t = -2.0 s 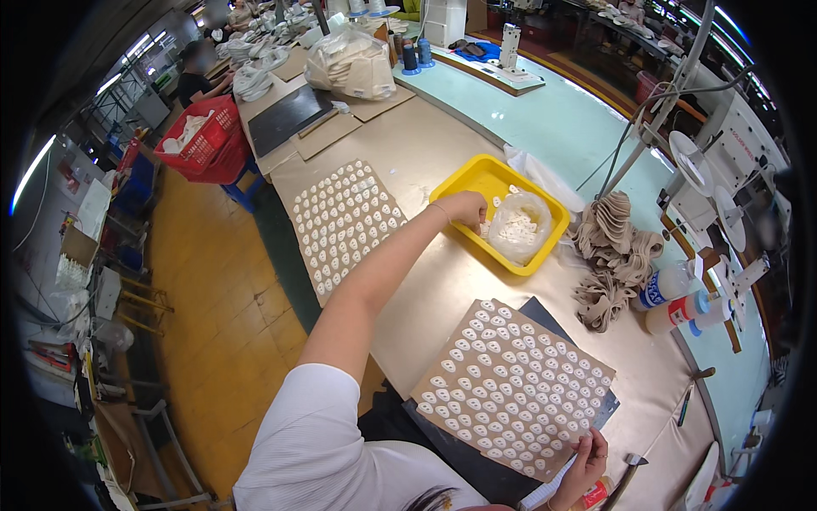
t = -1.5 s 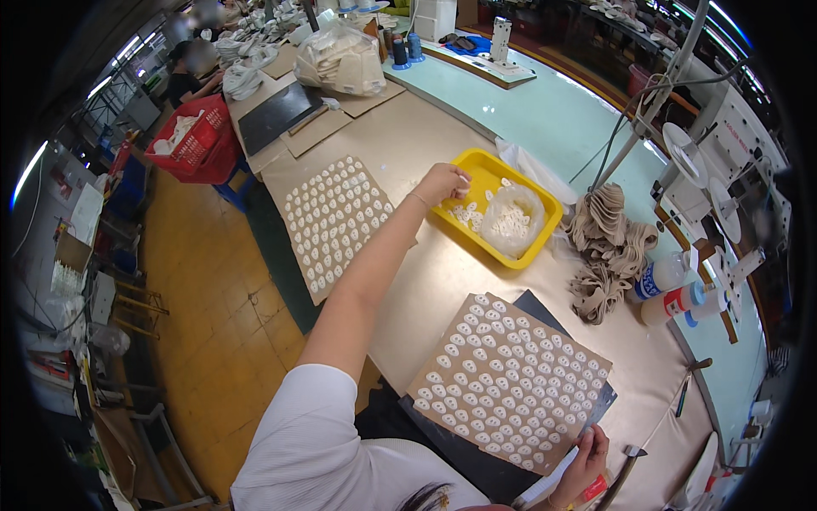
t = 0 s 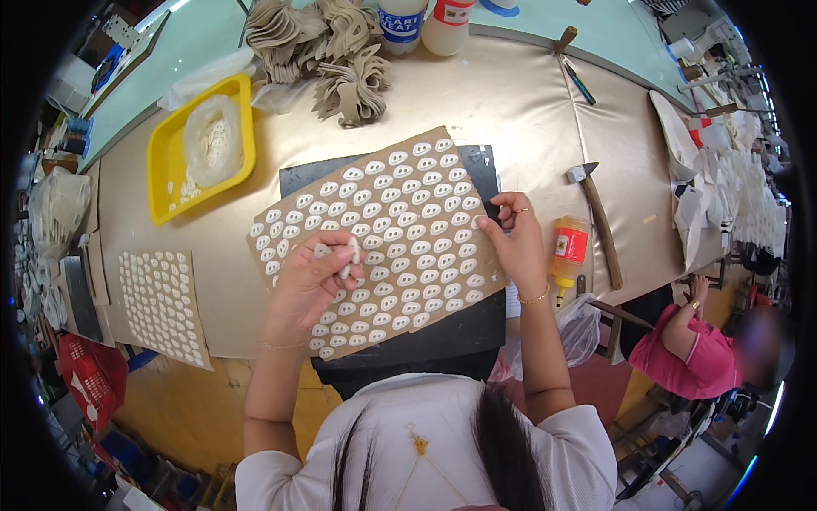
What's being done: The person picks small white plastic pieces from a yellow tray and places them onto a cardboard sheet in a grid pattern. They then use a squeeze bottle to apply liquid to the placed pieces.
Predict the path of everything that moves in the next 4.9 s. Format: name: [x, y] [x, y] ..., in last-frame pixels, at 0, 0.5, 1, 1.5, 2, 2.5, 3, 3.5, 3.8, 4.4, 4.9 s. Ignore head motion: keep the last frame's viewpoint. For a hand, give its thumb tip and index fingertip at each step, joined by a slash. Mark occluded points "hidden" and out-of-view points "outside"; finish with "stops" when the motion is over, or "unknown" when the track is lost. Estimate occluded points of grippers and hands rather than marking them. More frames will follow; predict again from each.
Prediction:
handful of small white plastic pieces: [350, 255] [393, 284] [392, 289] [382, 295] [383, 288] [391, 291] [403, 292] [410, 294] [406, 291] [417, 285] [417, 284]
left hand: [345, 251]/[348, 239] [405, 276]/[402, 273] [402, 277]/[408, 273] [372, 276]/[392, 269] [389, 281]/[396, 258] [407, 285]/[402, 282] [393, 263]/[419, 259] [395, 259]/[419, 257] [397, 263]/[416, 265] [416, 277]/[432, 266] [415, 273]/[430, 270]
right hand: [482, 220]/[493, 206] [418, 291]/[423, 276] [477, 240]/[483, 232] [465, 225]/[475, 210] [485, 237]/[494, 232] [466, 256]/[484, 234] [456, 261]/[464, 257] [479, 244]/[480, 230] [480, 239]/[480, 227] [486, 235]/[487, 225] [487, 234]/[488, 224]

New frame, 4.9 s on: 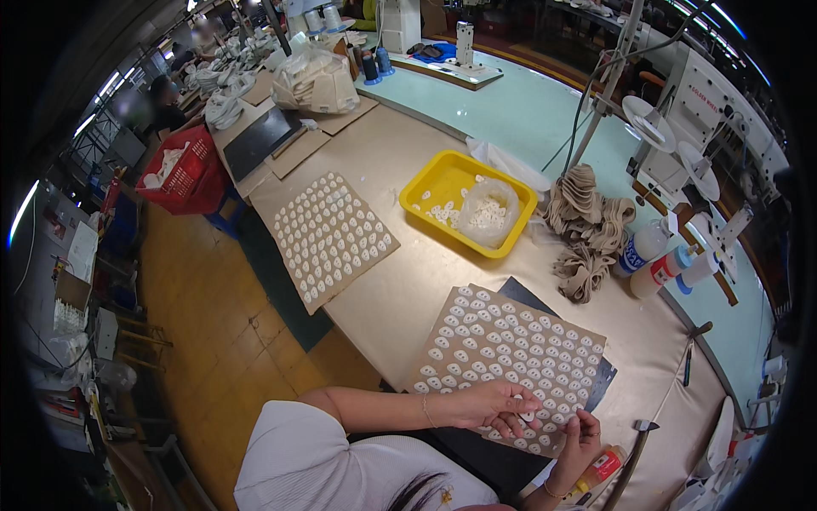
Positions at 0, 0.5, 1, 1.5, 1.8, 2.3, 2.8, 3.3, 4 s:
handful of small white plastic pieces: [523, 410] [510, 397] [513, 403] [515, 403] [516, 404] [515, 416] [503, 406] [502, 411] [493, 422]
left hand: [532, 402]/[535, 409] [529, 400]/[524, 409] [515, 403]/[518, 404] [513, 399]/[518, 401] [516, 401]/[520, 404] [519, 413]/[522, 420] [516, 409]/[513, 416] [501, 399]/[496, 413] [503, 431]/[500, 435]
right hand: [575, 418]/[579, 413] [574, 420]/[579, 418] [580, 427]/[583, 421] [560, 428]/[563, 428] [562, 428]/[578, 427] [531, 429]/[538, 426] [570, 441]/[573, 435] [557, 438]/[561, 438] [508, 445]/[513, 439]

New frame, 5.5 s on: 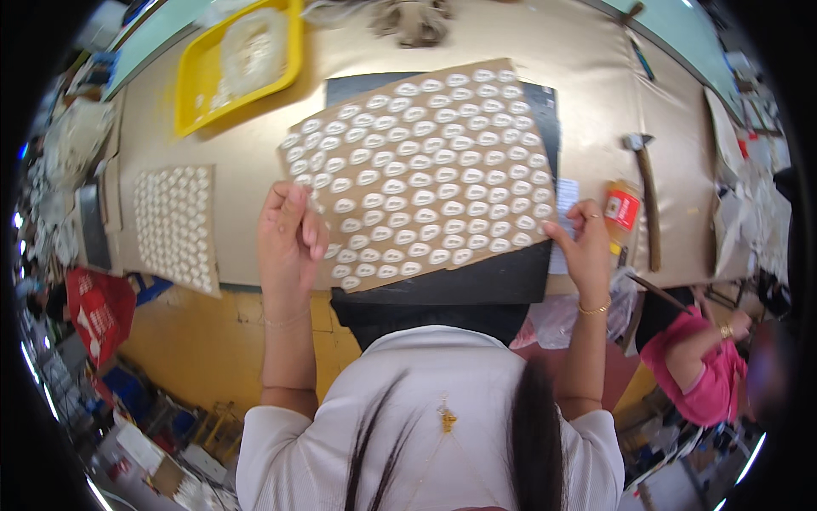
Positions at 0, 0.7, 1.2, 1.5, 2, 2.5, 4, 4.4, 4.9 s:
clear plastic bag of white pieces: [255, 51] [255, 51] [255, 51] [255, 51] [255, 51] [255, 51] [255, 51] [249, 39] [241, 10]
handful of small white plastic pieces: [310, 195] [260, 203] [290, 213] [300, 210] [308, 206] [336, 200] hidden hidden hidden
left hand: [289, 190]/[302, 197] [259, 206]/[258, 198] [289, 218]/[289, 214] [293, 212]/[296, 204] [296, 208]/[299, 197] [331, 203]/[332, 194] [235, 62]/[210, 63] [221, 34]/[226, 28] [201, 10]/[218, 3]
right hand: [549, 226]/[572, 218] [558, 209]/[569, 209] [540, 208]/[549, 204] [537, 207]/[544, 203] [531, 208]/[536, 202] [527, 212]/[533, 206] [612, 218]/[635, 199] [480, 144]/[484, 110] outside

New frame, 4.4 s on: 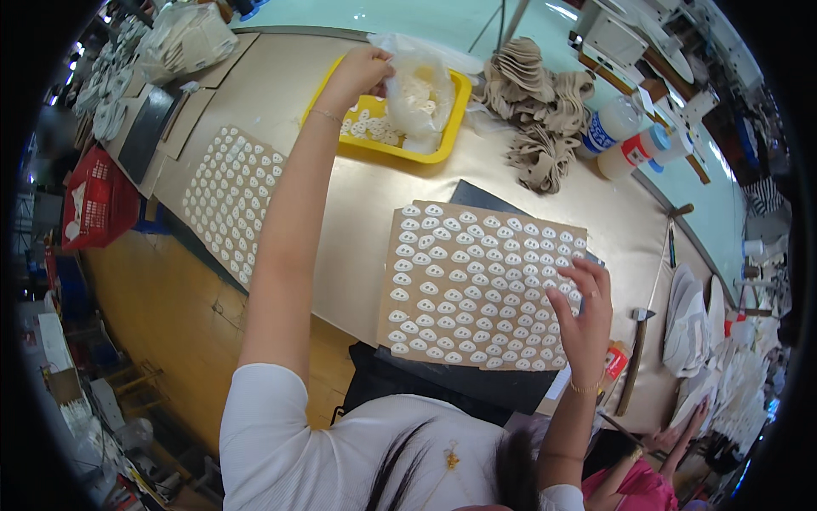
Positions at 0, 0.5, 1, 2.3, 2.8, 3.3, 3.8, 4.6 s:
clear plastic bag of white pieces: [419, 97] [453, 82] [474, 157] [471, 164] [470, 163] stops
pile of loose white plastic pieces: [371, 128] [371, 128] [371, 128] [343, 84] [344, 77] [349, 79] [355, 77] [350, 97]
left hand: [393, 70]/[395, 65] [419, 49]/[427, 52] [423, 83]/[432, 74] [399, 135]/[405, 133] [387, 140]/[410, 106] [393, 128]/[409, 106] [396, 111]/[397, 94] [371, 136]/[364, 131]
right hand: [552, 292]/[566, 270] [491, 94]/[482, 88] [506, 158]/[500, 151] [500, 164]/[496, 157] stops

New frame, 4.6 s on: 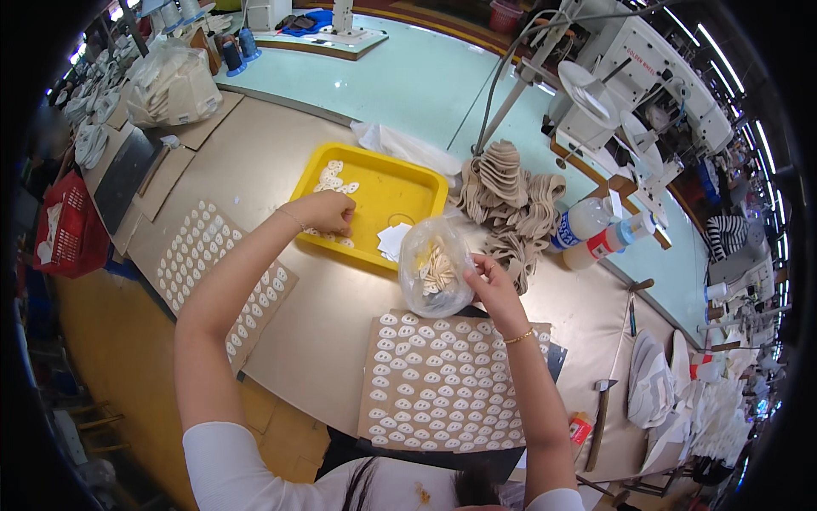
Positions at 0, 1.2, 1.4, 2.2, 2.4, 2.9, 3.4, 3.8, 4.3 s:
clear plastic bag of white pieces: [437, 267] [400, 213] stops
squeeze bottle with yellow cap and red label: [578, 431] [578, 431] [579, 432] [599, 414] [595, 405] [591, 395] [611, 359] [614, 348] [610, 342]
left hand: [348, 233]/[341, 227] [344, 209]/[332, 182] [329, 288]/[329, 274] [350, 335]/[359, 338] [355, 331]/[362, 334] [364, 321]/[369, 325] [368, 323]/[369, 310] [369, 317]/[374, 309] [371, 319]/[376, 316]
right hand: [467, 270]/[465, 258] [588, 389]/[604, 382] [572, 423]/[596, 423] [616, 414]/[610, 395] [618, 403]/[606, 388] [615, 391]/[603, 380] [621, 350]/[615, 343] [622, 342]/[616, 331] [607, 330]/[608, 323]

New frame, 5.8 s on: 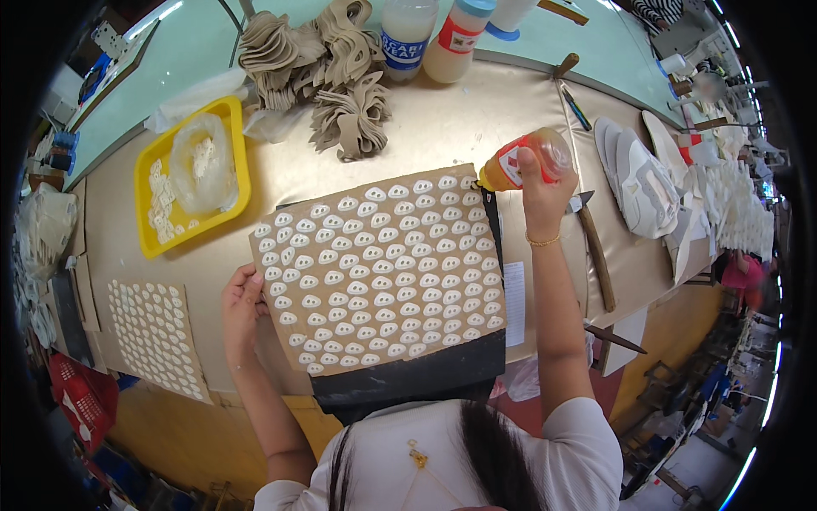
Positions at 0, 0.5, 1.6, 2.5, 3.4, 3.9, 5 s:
squeeze bottle with yellow cap and red label: [525, 161] [511, 165] [505, 147] [501, 166] [502, 165] [490, 159] [467, 161]
right hand: [517, 150]/[525, 142] [489, 161]/[510, 151] [496, 136]/[507, 125] [493, 157]/[503, 146] [484, 158]/[501, 147] [480, 151]/[494, 139] [440, 160]/[461, 143]

